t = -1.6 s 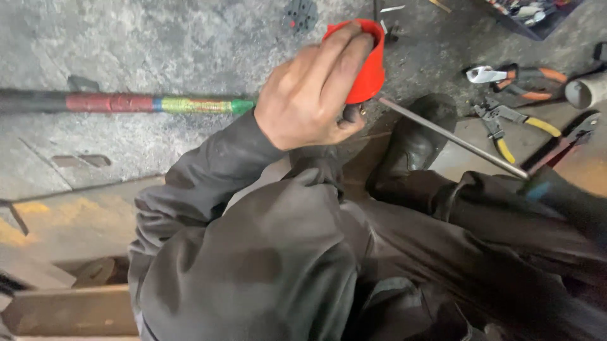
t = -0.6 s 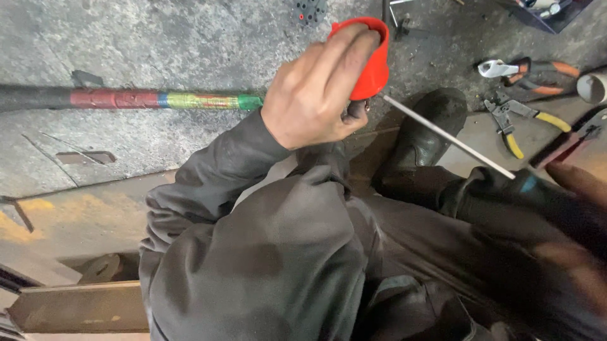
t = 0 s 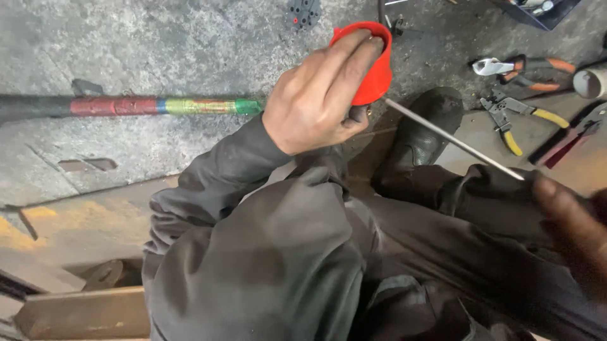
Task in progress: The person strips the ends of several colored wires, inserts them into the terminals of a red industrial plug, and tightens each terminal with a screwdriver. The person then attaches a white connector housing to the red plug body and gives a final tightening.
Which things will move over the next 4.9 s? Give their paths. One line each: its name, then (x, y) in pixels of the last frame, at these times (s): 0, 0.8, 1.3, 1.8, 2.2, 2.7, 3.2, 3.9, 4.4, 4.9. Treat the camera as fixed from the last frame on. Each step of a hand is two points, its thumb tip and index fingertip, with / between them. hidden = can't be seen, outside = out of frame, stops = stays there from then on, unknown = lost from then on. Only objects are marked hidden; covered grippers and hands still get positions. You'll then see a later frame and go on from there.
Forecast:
red industrial plug body: (370, 64) (373, 63) (371, 64) (361, 48) (338, 62) (328, 61) (322, 62) (314, 40) (321, 28) (322, 40)
long screwdriver with black and blue handle: (512, 173) (508, 177) (501, 180) (513, 176) (492, 182) (488, 178) (486, 188) (500, 184) (483, 175) (492, 185)
black cable with colored wires: (381, 11) (387, 5) (387, 8) outside (379, 0) (390, 0) (389, 4) (409, 9) (401, 12) (394, 15)
left hand: (353, 92)/(374, 39) (353, 89)/(376, 38) (354, 85)/(376, 41) (361, 88)/outside (324, 40)/(353, 26) (312, 44)/(336, 27) (296, 43)/(321, 25) (288, 103)/(284, 19) (315, 17)/outside outside
right hand: (546, 213)/(539, 193) (536, 225)/(532, 181) (540, 244)/(527, 191) (548, 242)/(547, 185) (515, 242)/(504, 193) (522, 239)/(509, 174) (520, 238)/(502, 171) (536, 231)/(515, 156) (525, 204)/(510, 199) (539, 222)/(563, 201)

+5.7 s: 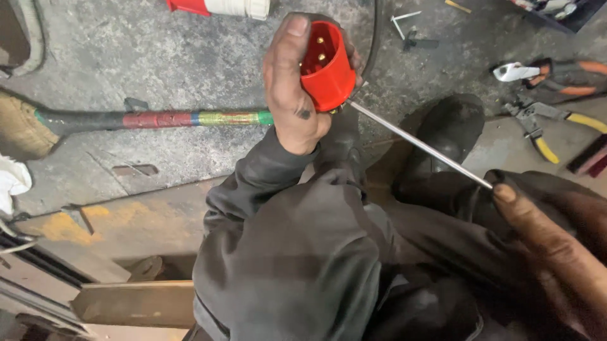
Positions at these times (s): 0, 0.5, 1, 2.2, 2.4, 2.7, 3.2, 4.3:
red industrial plug body: (327, 66) (323, 73) (316, 48) (304, 39) (317, 48) (301, 35) (329, 41) (317, 53)
long screwdriver with black and blue handle: (484, 183) (476, 181) hidden (421, 72) (422, 65) (420, 77) (398, 81) (410, 81)
black cable with colored wires: (376, 36) (376, 39) (395, 48) (388, 18) (390, 20) (394, 20) (373, 89) (355, 95)
left hand: (296, 39)/(330, 38) (295, 45)/(322, 46) (266, 59)/(280, 0) (250, 8)/outside (258, 8)/(323, 2) outside (286, 23)/outside (235, 12)/(307, 5)
right hand: (493, 254)/(491, 203) (519, 240)/(503, 188) (471, 100)/(494, 121) (374, 96)/(381, 73) (377, 85)/(384, 72) (376, 98)/(380, 77) (364, 116)/(381, 104) (368, 106)/(371, 95)

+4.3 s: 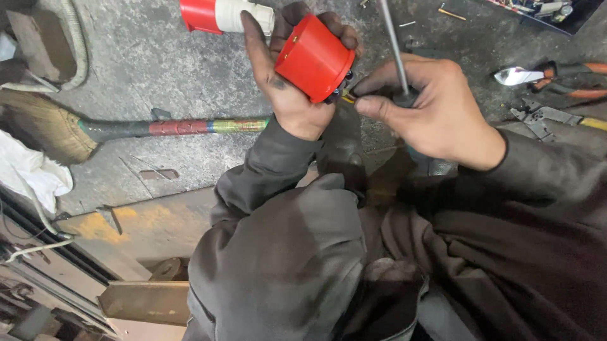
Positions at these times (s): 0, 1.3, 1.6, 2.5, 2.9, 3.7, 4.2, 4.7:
red industrial plug body: (315, 59) (319, 67) (321, 64) (337, 70) (347, 56) (358, 53) (359, 59) (353, 61)
long screwdriver with black and blue handle: (403, 83) (409, 88) (416, 82) (417, 86) (440, 72) (438, 79) (435, 82) (430, 84)
black cable with colored wires: (351, 97) (366, 104) (359, 104) (389, 38) (395, 23) (403, 30) (398, 33) (395, 34)
left hand: (243, 25)/(304, 17) (263, 29)/(316, 24) (260, 33)/(328, 30) (277, 32)/(334, 30) (277, 64)/(334, 5) (397, 104)/(354, 37) (379, 109)/(356, 49) (385, 110)/(351, 52)
right hand: (364, 107)/(367, 97) (374, 101)/(375, 102) (375, 104)/(385, 105) (376, 102)/(384, 107) (393, 85)/(399, 89) (395, 89)/(394, 91) (392, 96)/(392, 91) (386, 102)/(385, 93)

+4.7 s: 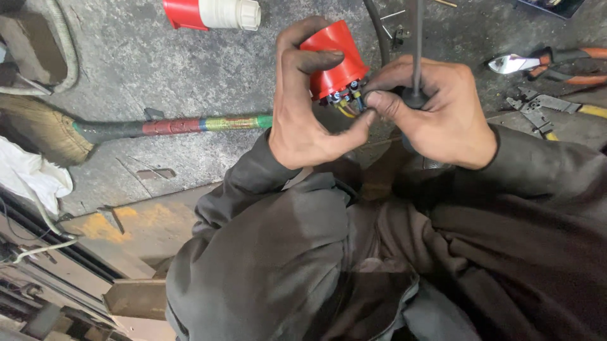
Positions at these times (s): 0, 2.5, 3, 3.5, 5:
red industrial plug body: (336, 63) (315, 95) (318, 93) (330, 97) (345, 97)
long screwdriver with black and blue handle: (417, 85) hidden hidden (496, 189) (465, 199)
black cable with colored wires: (379, 33) (320, 45) (319, 45) (348, 37) (386, 32)
left hand: (372, 112)/(332, 54) (339, 110)/(317, 60) (341, 109)/(322, 59) (350, 110)/(339, 67) (364, 111)/(359, 69)

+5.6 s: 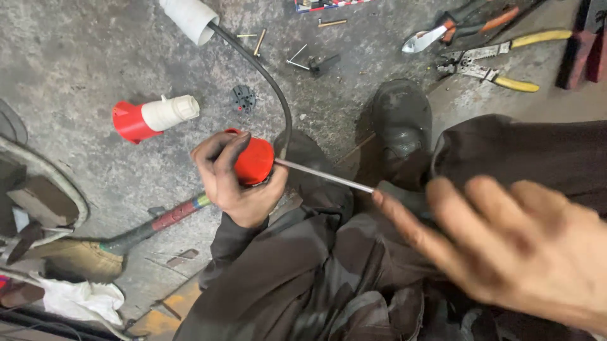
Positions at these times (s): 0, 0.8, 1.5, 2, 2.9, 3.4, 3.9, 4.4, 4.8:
red industrial plug body: (249, 159) (247, 157) (238, 161) (240, 165) (231, 159) (238, 173) (232, 203) (231, 190) (238, 176)
long screwdriver with black and blue handle: (372, 190) (381, 204) (376, 198) (377, 201) (368, 201) (366, 207) (385, 219) (413, 218) (383, 196)
black cable with colored wires: (276, 89) (283, 89) (273, 92) (269, 99) (266, 97) (270, 104) (253, 116) (250, 132) (251, 136)
left hand: (278, 156)/(248, 136) (273, 155)/(246, 144) (262, 157)/(234, 151) (263, 157)/(241, 152) (260, 161)/(218, 145) (253, 165)/(229, 145) (248, 193)/(222, 177) (232, 181)/(229, 160) (232, 154)/(241, 143)
right hand: (449, 225)/(389, 191) (430, 249)/(397, 191) (433, 230)/(386, 176) (420, 246)/(381, 181) (443, 264)/(385, 201) (428, 255)/(384, 218) (431, 249)/(398, 210) (467, 257)/(437, 219) (423, 237)/(418, 213)

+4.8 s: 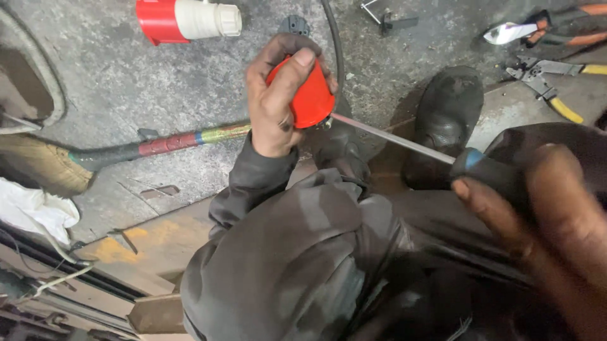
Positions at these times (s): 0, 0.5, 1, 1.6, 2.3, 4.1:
red industrial plug body: (302, 92) (300, 104) (292, 109) (289, 111) (212, 86) (103, 194)
long screwdriver with black and blue handle: (451, 160) (450, 187) (447, 189) (445, 190) outside (364, 86)
black cable with colored wires: (337, 43) (337, 43) (332, 37) (333, 40) (329, 44) (213, 110)
left hand: (307, 60)/(317, 51) (309, 84)/(306, 62) (300, 95)/(295, 72) (296, 97)/(292, 74) (162, 76)/(195, 52) (62, 232)/(63, 189)
right hand: (487, 211)/(492, 185) (529, 231)/(458, 187) (514, 247)/(463, 193) (494, 254)/(465, 190) (556, 168)/(545, 103) unknown

